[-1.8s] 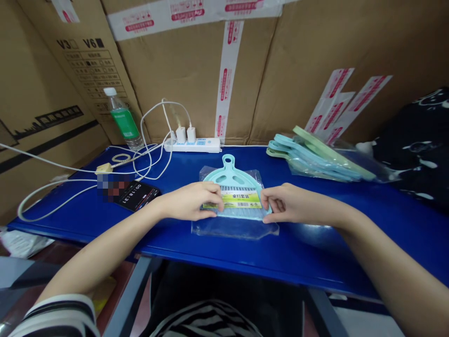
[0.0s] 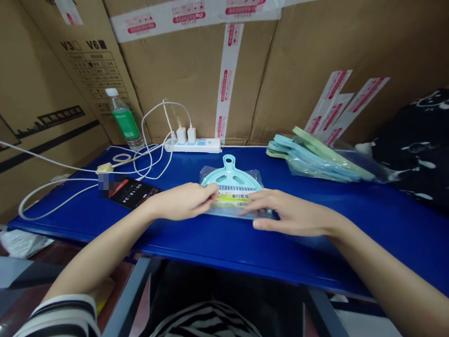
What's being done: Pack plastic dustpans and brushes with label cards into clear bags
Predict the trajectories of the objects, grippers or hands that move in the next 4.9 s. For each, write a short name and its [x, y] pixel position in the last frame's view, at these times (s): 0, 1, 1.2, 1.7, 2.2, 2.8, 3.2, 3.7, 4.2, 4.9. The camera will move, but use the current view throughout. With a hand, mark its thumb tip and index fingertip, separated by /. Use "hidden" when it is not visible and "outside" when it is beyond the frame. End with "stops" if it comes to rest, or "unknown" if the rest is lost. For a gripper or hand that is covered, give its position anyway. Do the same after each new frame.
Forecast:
left hand: [213, 203]/[210, 208] [212, 196]/[212, 198] [212, 195]/[217, 198] [207, 195]/[223, 200] [205, 197]/[219, 201] [206, 198]/[199, 199] [200, 195]/[199, 193] [199, 193]/[201, 187] [215, 200]/[227, 201] [191, 192]/[200, 199]
right hand: [245, 222]/[238, 221] [245, 203]/[237, 199] [246, 200]/[238, 201] [260, 200]/[236, 199] [260, 203]/[242, 208] [266, 206]/[267, 209] [264, 205]/[265, 206] [266, 203]/[264, 200] [247, 200]/[231, 204] [275, 196]/[259, 208]

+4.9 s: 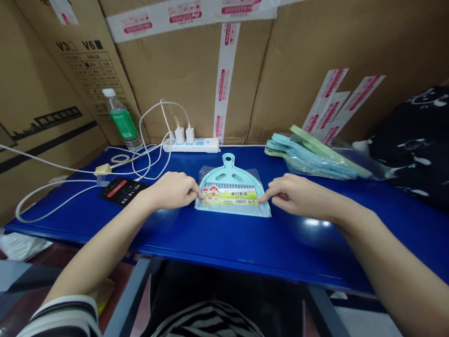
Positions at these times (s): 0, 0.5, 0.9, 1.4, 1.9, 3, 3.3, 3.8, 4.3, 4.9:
left hand: [190, 192]/[199, 199] [202, 191]/[197, 197] [197, 194]/[201, 192] [203, 185]/[200, 185] [181, 181]/[184, 184] [184, 185]/[188, 185] stops
right hand: [273, 195]/[258, 207] [264, 201]/[265, 202] [263, 198]/[260, 196] [258, 180]/[264, 185] [270, 181]/[273, 190] [274, 185]/[278, 193] stops

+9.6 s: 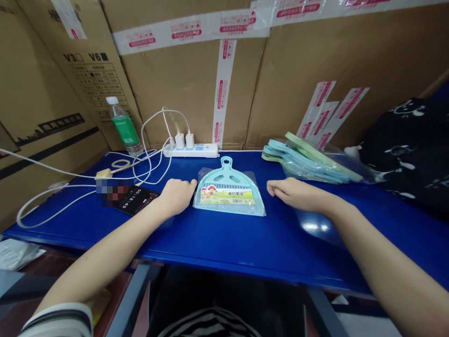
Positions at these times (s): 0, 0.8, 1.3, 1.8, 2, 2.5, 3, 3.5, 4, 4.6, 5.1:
bagged blue dustpan and brush set with label card: [228, 190] [228, 190] [228, 190] [228, 190] [228, 190] [228, 190] [228, 190] [228, 190] [228, 190] [220, 184] [204, 179]
left hand: [187, 190]/[189, 189] [187, 190]/[190, 189] [188, 189]/[190, 189] [187, 190]/[190, 190] [187, 190]/[190, 189] [187, 190]/[190, 189] [188, 190]/[190, 189] [187, 191]/[190, 190] [217, 203]/[218, 195] [217, 203]/[221, 194] [198, 193]/[204, 188]
right hand: [273, 190]/[274, 198] [274, 190]/[275, 198] [273, 190]/[274, 198] [274, 190]/[275, 198] [274, 189]/[275, 198] [274, 190]/[275, 198] [273, 189]/[274, 198] [274, 190]/[274, 198] [273, 189]/[274, 197] [269, 185]/[267, 193] [270, 177]/[265, 176]

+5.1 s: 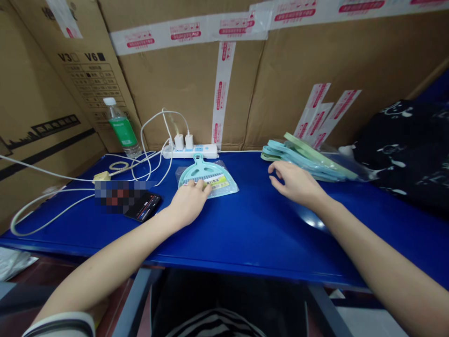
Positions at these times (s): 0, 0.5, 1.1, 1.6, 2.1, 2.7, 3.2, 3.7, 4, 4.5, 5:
bagged blue dustpan and brush set with label card: [206, 180] [200, 180] [196, 176] [198, 175] [197, 170] stops
stack of bagged green and blue dustpans: [312, 161] [317, 160] [319, 158] [312, 158] [294, 159] [280, 161] [280, 161] [274, 161] [272, 162] [272, 162] [264, 162]
right hand: [271, 176]/[266, 176] [272, 159]/[277, 130] [278, 149]/[268, 147] [273, 151]/[261, 145] [258, 155]/[246, 147] [247, 165]/[237, 151] [262, 165]/[239, 147] [254, 163]/[236, 147] [240, 166]/[239, 144] [254, 158]/[246, 153] [248, 161]/[240, 152]

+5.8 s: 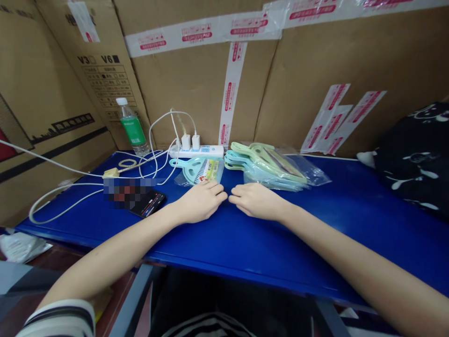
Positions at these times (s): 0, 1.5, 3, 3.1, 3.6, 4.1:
left hand: [220, 200]/[219, 201] [222, 213]/[214, 213] stops
right hand: [232, 198]/[235, 204] [237, 199]/[244, 203] stops

